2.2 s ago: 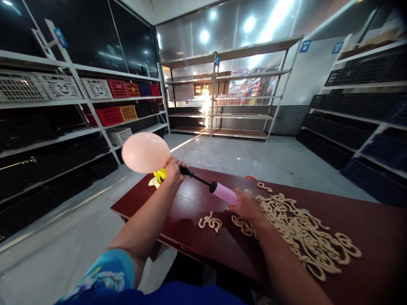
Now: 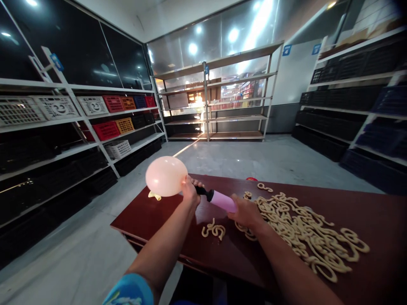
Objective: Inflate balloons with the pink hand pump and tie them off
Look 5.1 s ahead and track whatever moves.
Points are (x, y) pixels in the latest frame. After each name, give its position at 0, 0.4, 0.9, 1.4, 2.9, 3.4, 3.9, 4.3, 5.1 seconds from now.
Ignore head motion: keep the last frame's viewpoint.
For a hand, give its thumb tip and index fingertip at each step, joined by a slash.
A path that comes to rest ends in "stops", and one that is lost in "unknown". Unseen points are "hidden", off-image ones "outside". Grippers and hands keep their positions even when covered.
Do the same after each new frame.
pale pink balloon: (167, 176) (150, 172) (140, 147) (159, 179) (256, 191) (226, 172) (196, 185) (194, 173) (176, 180)
pink hand pump: (220, 200) (225, 199) (233, 189) (221, 197) (275, 239) stops
left hand: (189, 173)/(190, 182) (180, 167)/(180, 175) (178, 153)/(178, 160) (190, 175)/(193, 183) (213, 207)/(216, 219) (234, 217)/(235, 215) (219, 210)/(223, 211) (214, 207)/(216, 206) (198, 205)/(197, 207)
right hand: (230, 211)/(232, 203) (235, 209)/(236, 201) (240, 201)/(242, 192) (222, 206)/(226, 186) (234, 196)/(235, 209) (224, 207)/(224, 216) (219, 215)/(221, 217) (211, 217)/(220, 229) (222, 222)/(223, 221)

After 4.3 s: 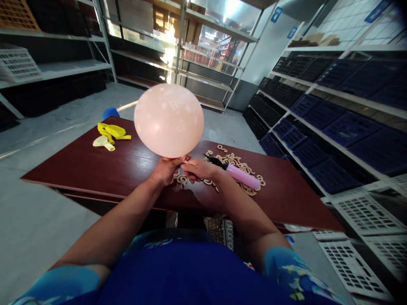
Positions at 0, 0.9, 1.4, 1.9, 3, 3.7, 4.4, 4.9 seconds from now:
pale pink balloon: (169, 120) (142, 125) (150, 129) (162, 131) (190, 142) (169, 126) (170, 137) (172, 134)
beige hook clip: hidden (185, 169) (191, 164) (188, 156) hidden (170, 162) (166, 161) (166, 160)
left hand: (187, 158)/(188, 157) (169, 156)/(166, 158) (174, 157)/(173, 160) (176, 161)/(175, 166) unknown
right hand: (182, 166)/(188, 176) (189, 171)/(189, 171) (195, 163)/(197, 161) (192, 155)/(196, 154) (154, 149)/(152, 148) (170, 164)/(164, 165) (175, 168)/(172, 169) (169, 162)/(165, 162)

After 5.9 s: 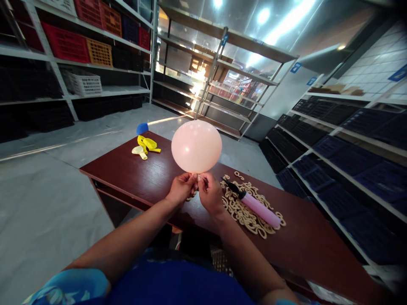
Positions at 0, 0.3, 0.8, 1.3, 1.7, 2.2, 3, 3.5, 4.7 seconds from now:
pale pink balloon: (196, 147) (197, 149) (197, 147) (192, 149) (199, 151) (197, 151) (205, 139) (207, 143) hidden
pink hand pump: (258, 208) (258, 208) (258, 208) (258, 208) (258, 208) (258, 208) (258, 208) (250, 201) (206, 191)
yellow balloon: (151, 144) (151, 144) (151, 144) (151, 144) (151, 144) (151, 143) (151, 142) (165, 152) (178, 167)
beige hook clip: (197, 177) (196, 176) (199, 178) (197, 179) (198, 181) (202, 170) (207, 158) (211, 156) hidden
left hand: (198, 174)/(196, 183) (196, 173)/(194, 183) (199, 175)/(198, 183) (199, 176)/(195, 185) (200, 178)/(196, 186) (209, 186)/(206, 191) (162, 154)/(162, 152) (168, 157)/(169, 158) (187, 172)/(172, 166)
right hand: (201, 179)/(199, 178) (199, 177)/(196, 177) (200, 176)/(202, 179) (200, 178)/(198, 177) (202, 179)/(201, 181) (210, 174)/(209, 176) (215, 157)/(217, 155) (246, 201)/(248, 194) (204, 196)/(207, 185)

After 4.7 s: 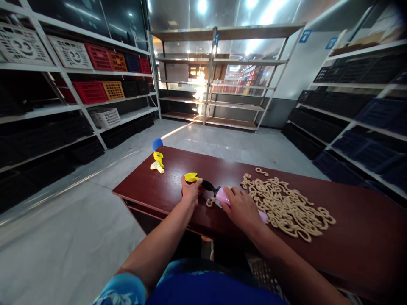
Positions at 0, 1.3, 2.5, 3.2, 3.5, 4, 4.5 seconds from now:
pink hand pump: (224, 197) (223, 180) (220, 177) (228, 172) (243, 167) (257, 166) (254, 167)
yellow balloon: (191, 177) (177, 147) (173, 140) (176, 138) (164, 135) (174, 126) (196, 131)
left hand: (203, 179)/(187, 175) (191, 149)/(194, 158) (193, 142)/(195, 155) (195, 144)/(198, 154) (185, 133)/(189, 141) (195, 127)/(199, 135) (211, 132)/(214, 142)
right hand: (224, 202)/(225, 189) (225, 190)/(229, 182) (222, 185)/(226, 179) (229, 177)/(232, 170) (241, 173)/(242, 167) (246, 173)/(248, 167) (244, 174)/(246, 166)

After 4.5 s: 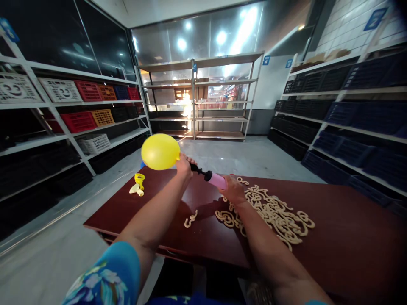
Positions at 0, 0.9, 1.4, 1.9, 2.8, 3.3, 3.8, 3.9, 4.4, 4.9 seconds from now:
pink hand pump: (216, 180) (218, 179) (218, 178) (215, 179) (213, 183) (217, 180) (207, 189) (207, 191) (248, 208) (245, 213)
yellow balloon: (160, 152) (135, 137) (132, 145) (154, 152) (146, 157) (128, 147) (148, 174) (146, 180) (169, 165) (199, 161)
left hand: (182, 150)/(185, 159) (166, 143)/(170, 151) (164, 144)/(170, 152) (178, 153)/(183, 161) (174, 159)/(178, 166) (165, 150)/(168, 157) (179, 168)/(184, 175) (181, 170)/(184, 176) (184, 179)/(183, 189) (193, 191)/(189, 196)
right hand: (222, 185)/(223, 178) (222, 185)/(224, 178) (224, 185)/(224, 178) (223, 186)/(223, 179) (220, 190)/(220, 182) (224, 187)/(223, 179) (202, 195)/(203, 180) (203, 196)/(203, 183) (234, 204)/(233, 194) (194, 193)/(191, 191)

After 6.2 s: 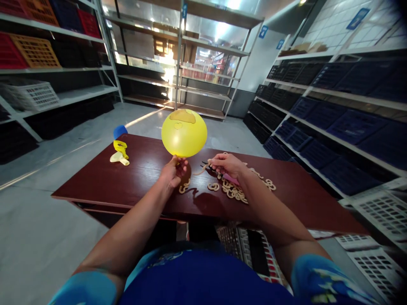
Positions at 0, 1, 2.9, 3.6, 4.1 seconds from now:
yellow balloon: (184, 133) (176, 147) (180, 135) (175, 146) (174, 146)
beige hook clip: (207, 167) (196, 169) (177, 169) hidden hidden
left hand: (177, 156)/(179, 160) (193, 167)/(194, 170) (174, 165)/(176, 173) (178, 168)/(179, 176) (182, 164)/(188, 167)
right hand: (211, 162)/(213, 164) (189, 172)/(193, 168) (181, 172)/(179, 173) (180, 166)/(181, 168) (185, 163)/(185, 164)

